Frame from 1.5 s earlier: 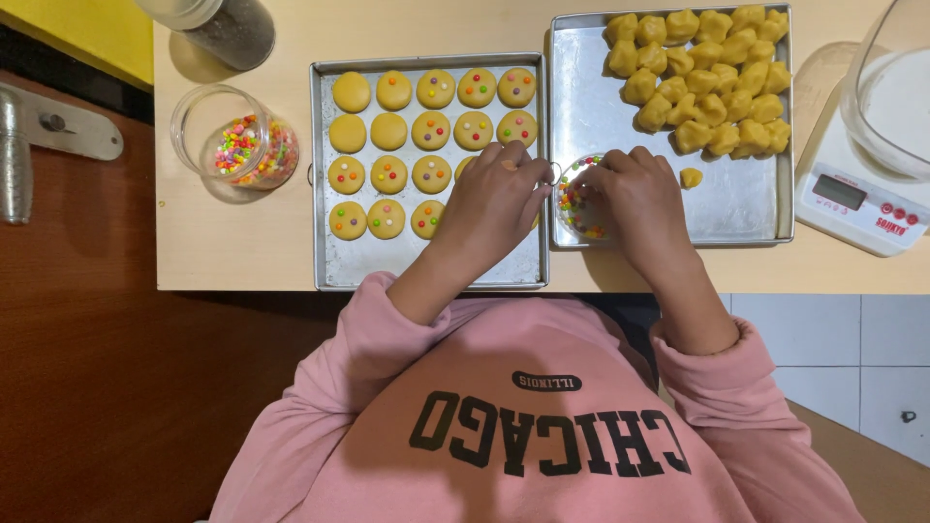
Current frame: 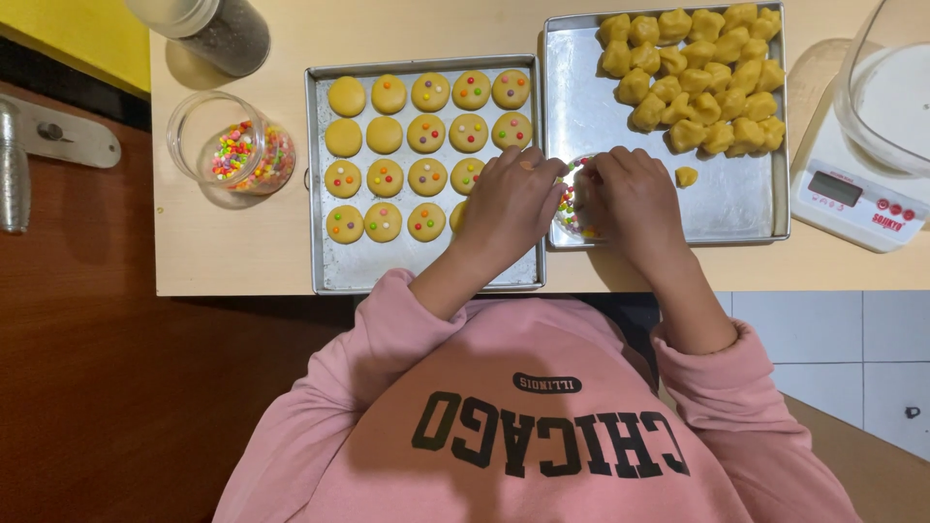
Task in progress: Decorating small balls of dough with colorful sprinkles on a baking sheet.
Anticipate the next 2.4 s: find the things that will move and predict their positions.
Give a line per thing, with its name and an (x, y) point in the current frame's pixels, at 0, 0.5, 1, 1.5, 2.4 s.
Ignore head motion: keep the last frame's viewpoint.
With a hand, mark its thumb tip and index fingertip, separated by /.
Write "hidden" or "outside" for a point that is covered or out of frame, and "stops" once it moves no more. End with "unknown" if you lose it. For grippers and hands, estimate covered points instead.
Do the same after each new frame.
small pink candy sprinkle: hidden hidden (585, 178) (423, 102) hidden
left hand: (555, 185)/(561, 173) (556, 187)/(562, 171) (572, 178)/(578, 164) (421, 102)/(422, 99) (366, 97)/(382, 99)
right hand: (589, 182)/(591, 175) (588, 188)/(587, 182) (576, 180)/(574, 171) (570, 185)/(569, 182) (579, 188)/(572, 199)

